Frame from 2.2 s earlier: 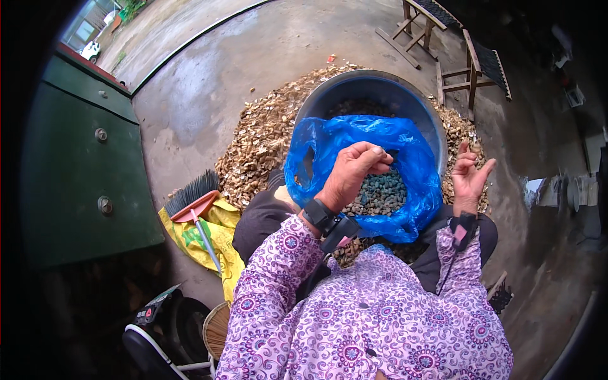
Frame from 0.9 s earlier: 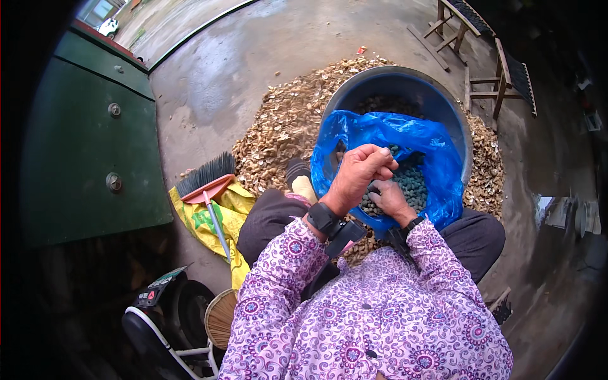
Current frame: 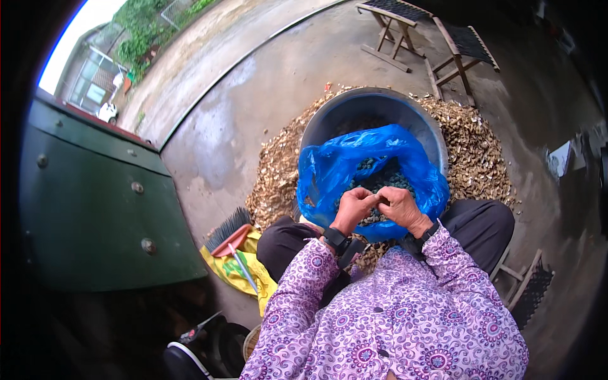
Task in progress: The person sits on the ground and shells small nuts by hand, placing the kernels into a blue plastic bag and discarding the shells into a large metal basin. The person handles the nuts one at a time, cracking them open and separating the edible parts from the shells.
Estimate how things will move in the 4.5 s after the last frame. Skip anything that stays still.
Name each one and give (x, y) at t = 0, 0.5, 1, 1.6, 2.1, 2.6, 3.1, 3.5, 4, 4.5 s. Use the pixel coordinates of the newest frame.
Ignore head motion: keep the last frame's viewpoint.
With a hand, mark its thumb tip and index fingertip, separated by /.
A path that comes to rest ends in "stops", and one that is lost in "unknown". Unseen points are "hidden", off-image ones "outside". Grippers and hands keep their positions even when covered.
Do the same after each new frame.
small nut in shell: (377, 197) (376, 195) (385, 190) (390, 193) (378, 200) (381, 190) (387, 186) hidden hidden hidden
left hand: (378, 197)/(376, 199) (373, 196)/(373, 193) (380, 191)/(380, 190) (392, 195)/(389, 192) (380, 203)/(378, 200) (375, 191)/(374, 192) (381, 193)/(379, 193) (343, 206)/(343, 201) (342, 213)/(339, 210) (380, 198)/(376, 195)
right hand: (379, 201)/(382, 197) (381, 197)/(375, 195) (389, 190)/(382, 187) (392, 197)/(385, 196) (383, 205)/(377, 202) (386, 187)/(381, 192) (391, 181)/(386, 187) (463, 165)/(442, 159) (390, 189)/(387, 193) (382, 195)/(379, 194)

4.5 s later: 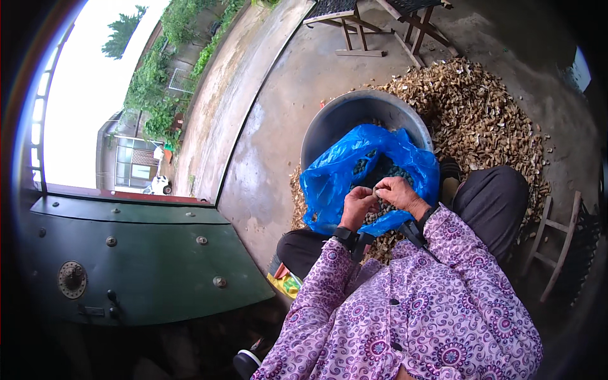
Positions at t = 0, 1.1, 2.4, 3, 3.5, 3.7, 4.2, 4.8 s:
left hand: (376, 195)/(373, 193) (368, 199)/(369, 197) (364, 194)/(364, 193) (361, 198)/(362, 196) (373, 200)/(373, 195) (376, 202)/(377, 198) (378, 198)/(378, 195) (371, 196)/(371, 195)
right hand: (377, 192)/(376, 191) (373, 198)/(370, 197) (383, 188)/(384, 192) (436, 127)/(414, 127) (410, 150)/(399, 157) (402, 161)/(393, 168) (394, 179)/(393, 183) (377, 197)/(374, 198)

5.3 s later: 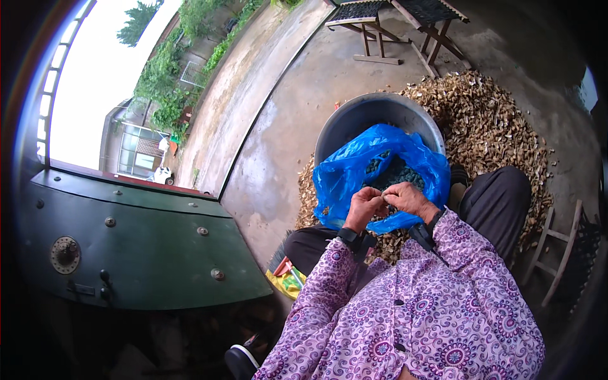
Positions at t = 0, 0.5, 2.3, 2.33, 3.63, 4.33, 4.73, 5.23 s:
small nut in shell: (382, 195) (382, 199) (382, 212) (382, 212) (390, 192) hidden hidden hidden
left hand: (383, 197)/(382, 196) (382, 201)/(383, 199) (383, 214)/(382, 215) (384, 215)/(382, 216) (390, 198)/(389, 196) (349, 172)/(354, 172) (345, 177)/(350, 176) (379, 187)/(379, 186)
right hand: (386, 197)/(385, 198) (386, 201)/(385, 202) (387, 215)/(390, 216) (387, 215)/(390, 216) (387, 189)/(388, 192) (393, 189)/(394, 183) (400, 191)/(403, 187) (385, 186)/(383, 186)

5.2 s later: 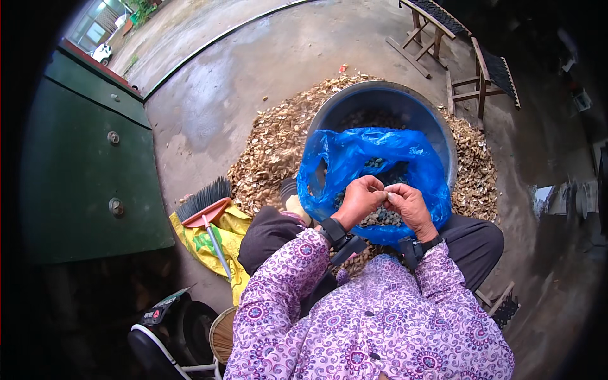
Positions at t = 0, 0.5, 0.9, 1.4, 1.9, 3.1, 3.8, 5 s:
left hand: (387, 194)/(383, 190) (383, 190)/(380, 189) (384, 195)/(381, 195) (384, 195)/(382, 196) (382, 186)/(381, 185) (376, 177)/(377, 176) (392, 190)/(390, 191) (391, 202)/(386, 202)
right hand: (390, 194)/(385, 191) (385, 192)/(381, 189) (387, 198)/(385, 194) (385, 198)/(384, 194) (397, 189)/(395, 190) (374, 197)/(374, 190) (397, 195)/(394, 192) (393, 203)/(391, 200)

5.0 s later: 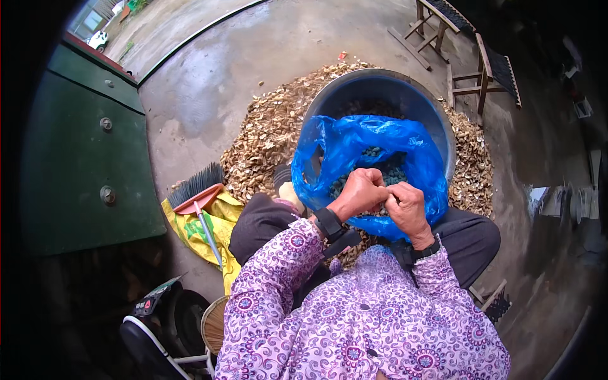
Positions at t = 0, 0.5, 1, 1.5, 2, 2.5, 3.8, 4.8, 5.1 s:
small nut in shell: (389, 193) (391, 195) (402, 183) hidden hidden hidden hidden hidden hidden
small nut in shell: hidden hidden hidden hidden hidden (383, 186) (387, 192) (388, 190) (401, 183)
left hand: (387, 193)/(382, 193) (389, 193)/(385, 195) (397, 185)/(398, 180) (389, 174)/(388, 172) (386, 179)/(387, 179) (379, 184)/(376, 178) (386, 193)/(384, 191) (389, 192)/(386, 190) (385, 182)/(381, 182)
right hand: (390, 194)/(388, 191) (393, 196)/(391, 196) (413, 185)/(407, 184) (397, 188)/(396, 183) (374, 210)/(371, 203) (388, 187)/(384, 184) (390, 196)/(386, 191) (393, 192)/(389, 190) (404, 183)/(399, 183)

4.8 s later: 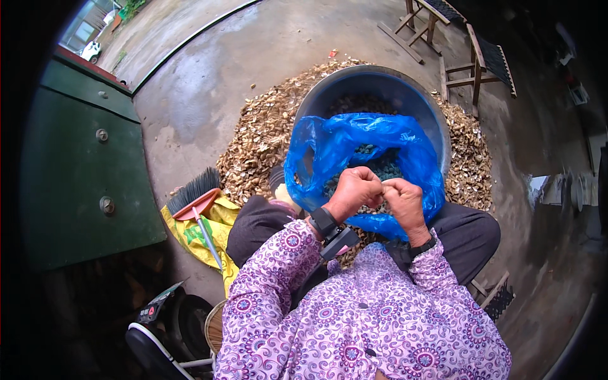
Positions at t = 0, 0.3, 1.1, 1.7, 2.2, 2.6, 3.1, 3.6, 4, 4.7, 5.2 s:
small nut in shell: (383, 187) (395, 179) hidden hidden hidden hidden hidden hidden hidden hidden hidden
left hand: (384, 189)/(380, 187) (378, 179)/(375, 179) (376, 176)/(375, 170) (375, 177)/(376, 174) (373, 176)/(374, 175) (372, 178)/(374, 175) (377, 183)/(371, 179) (381, 183)/(379, 179) (382, 185)/(379, 184) stops
right hand: (388, 189)/(384, 187) (399, 180)/(394, 179) (368, 191)/(371, 181) (380, 188)/(380, 184) (365, 195)/(364, 190) (363, 197)/(365, 191) (381, 189)/(384, 187) (386, 182)/(380, 180) (384, 187)/(381, 186) stops

